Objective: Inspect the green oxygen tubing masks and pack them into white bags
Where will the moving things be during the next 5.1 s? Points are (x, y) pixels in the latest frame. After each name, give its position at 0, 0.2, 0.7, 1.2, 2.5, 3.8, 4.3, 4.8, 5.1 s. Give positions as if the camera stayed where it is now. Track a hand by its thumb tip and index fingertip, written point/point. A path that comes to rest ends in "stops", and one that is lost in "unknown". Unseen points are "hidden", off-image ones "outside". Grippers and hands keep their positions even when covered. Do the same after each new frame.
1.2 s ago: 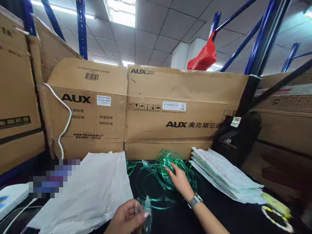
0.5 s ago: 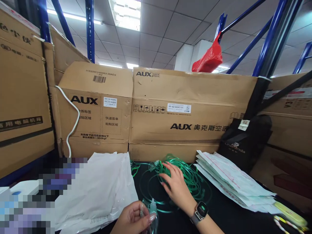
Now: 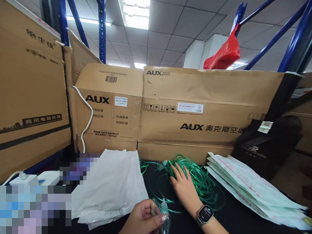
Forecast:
clear oxygen mask with green connector: (161, 217) (162, 218) (161, 221) (161, 222) (161, 221) (162, 218) (159, 209) (152, 195) (151, 195)
small metal nose clip: hidden hidden hidden hidden hidden (177, 171) (185, 173) (164, 188) (158, 205)
coiled green oxygen tubing: (191, 177) (192, 178) (192, 178) (192, 178) (192, 179) (189, 177) (185, 173) (182, 177) (182, 177)
left hand: (166, 215)/(159, 217) (168, 217)/(159, 218) (167, 217)/(159, 221) (167, 216)/(158, 221) (167, 215)/(159, 219) (168, 217)/(159, 219) (165, 225)/(157, 210) (151, 191)/(150, 195) (151, 191)/(150, 193)
right hand: (171, 181)/(171, 179) (172, 179)/(172, 180) (171, 181)/(170, 180) (171, 182)/(170, 180) (177, 182)/(176, 182) (181, 169)/(178, 170) (186, 171)/(185, 171) (169, 188)/(168, 192) (158, 204)/(162, 205)

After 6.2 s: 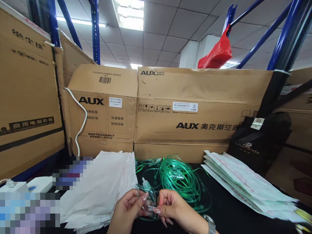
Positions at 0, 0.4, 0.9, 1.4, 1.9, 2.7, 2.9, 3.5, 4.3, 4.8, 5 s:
clear oxygen mask with green connector: (147, 198) (146, 196) (142, 192) (138, 190) (148, 204) (148, 197) (148, 196) stops
small metal nose clip: (153, 209) (151, 209) (152, 212) (154, 215) (156, 219) (155, 209) (155, 204) (155, 205) (153, 201) stops
left hand: (147, 194)/(147, 196) (153, 209)/(147, 200) (150, 202)/(145, 195) (146, 197)/(142, 190) (151, 214)/(154, 203) (153, 207)/(150, 202) (152, 204)/(151, 199) (152, 206)/(154, 202) (150, 201)/(149, 200) (152, 202)/(151, 202) (151, 203)/(148, 205)
right hand: (154, 209)/(162, 207) (153, 205)/(161, 205) (155, 211)/(162, 207) (151, 217)/(157, 216) (162, 199)/(151, 198) (159, 209)/(157, 202) (161, 202)/(156, 200) (161, 201)/(159, 205) (161, 203)/(158, 201) (160, 197)/(158, 205) (160, 194)/(158, 207)

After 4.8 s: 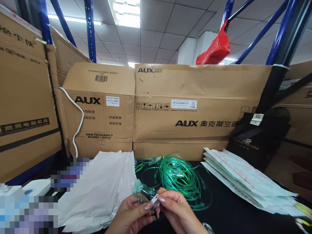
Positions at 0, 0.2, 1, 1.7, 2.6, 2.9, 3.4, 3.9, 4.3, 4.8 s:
clear oxygen mask with green connector: (147, 196) (145, 197) (147, 197) (148, 205) (147, 202) (147, 202) (148, 199) (148, 198) (144, 201) (144, 199)
small metal nose clip: (155, 199) (154, 201) (156, 205) (159, 212) (158, 208) (157, 206) (157, 205) (157, 204) hidden hidden
left hand: (152, 202)/(151, 202) (150, 204)/(148, 206) (154, 207)/(151, 208) (160, 225)/(154, 220) (157, 210)/(152, 211) (156, 205)/(154, 210) (151, 202)/(154, 211) (151, 201)/(152, 209) (157, 217)/(147, 206) (156, 209)/(150, 210)
right hand: (160, 197)/(158, 206) (160, 195)/(158, 207) (159, 199)/(160, 208) (158, 197)/(164, 209) (160, 192)/(159, 210) (159, 192)/(159, 208) (159, 192)/(157, 204) (158, 191)/(162, 203) (155, 204)/(160, 210) (157, 199)/(161, 209)

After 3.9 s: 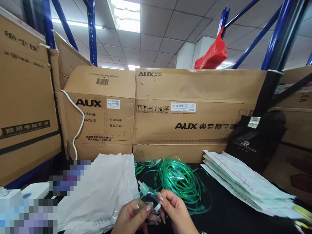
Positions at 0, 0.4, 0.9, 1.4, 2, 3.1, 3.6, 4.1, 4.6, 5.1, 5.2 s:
left hand: (152, 204)/(153, 212) (158, 220)/(148, 209) (157, 212)/(151, 213) (149, 199)/(153, 211) (157, 211)/(150, 214) (151, 200)/(150, 209) (156, 209)/(151, 217) (150, 199)/(152, 205) (155, 208)/(149, 208) (156, 208)/(155, 215) (155, 209)/(156, 215)
right hand: (159, 194)/(162, 206) (155, 207)/(161, 213) (158, 201)/(162, 212) (160, 195)/(163, 206) (158, 201)/(162, 209) (158, 196)/(164, 208) (155, 201)/(157, 211) (159, 195)/(162, 206) (158, 199)/(161, 208) (157, 202)/(159, 211) (156, 204)/(158, 209)

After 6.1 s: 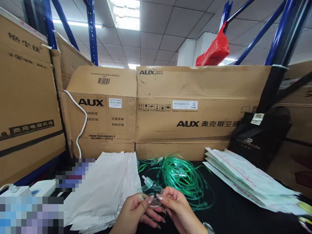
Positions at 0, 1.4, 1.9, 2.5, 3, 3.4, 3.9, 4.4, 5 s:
clear oxygen mask with green connector: (152, 194) (150, 191) (146, 188) (147, 193) (149, 195) (151, 196) (155, 204) stops
left hand: (153, 196)/(156, 205) (152, 191)/(155, 195) (148, 189)/(149, 188) (150, 193)/(153, 192) (153, 197)/(156, 196) (156, 200)/(156, 207) (159, 205)/(162, 222) (156, 200)/(157, 214) (156, 206)/(160, 221)
right hand: (160, 195)/(164, 200) (164, 185)/(159, 191) (160, 192)/(156, 194) (155, 210)/(159, 198) (158, 205)/(163, 196) (157, 210)/(166, 202) (157, 221)/(166, 210) (163, 205)/(157, 217) (160, 206)/(165, 214)

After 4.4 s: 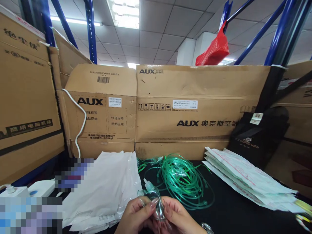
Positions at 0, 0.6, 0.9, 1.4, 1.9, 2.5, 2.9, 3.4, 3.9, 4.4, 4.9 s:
clear oxygen mask with green connector: (154, 203) (153, 203) (153, 203) (152, 202) (151, 201) (153, 206) (151, 198) (156, 202) (162, 201) (160, 200) (158, 197)
small metal nose clip: (159, 210) (159, 214) (159, 218) (157, 216) (156, 214) (158, 221) (153, 203) (158, 218) (155, 200) (153, 199) (148, 191)
left hand: (156, 200)/(157, 214) (157, 205)/(160, 221) (156, 205)/(159, 219) (162, 208)/(162, 214) (156, 205)/(160, 214) (158, 208)/(158, 223) (160, 206)/(160, 208) (159, 210)/(158, 221) (155, 199)/(152, 208) (155, 203)/(157, 207) (150, 194)/(155, 200)
right hand: (164, 204)/(158, 216) (161, 206)/(165, 213) (160, 214)/(167, 212) (160, 206)/(166, 210) (158, 207)/(158, 206) (163, 217)/(153, 203) (160, 204)/(153, 197) (165, 230)/(162, 169) (152, 221)/(157, 187) (153, 209)/(157, 189) (155, 211)/(156, 185)

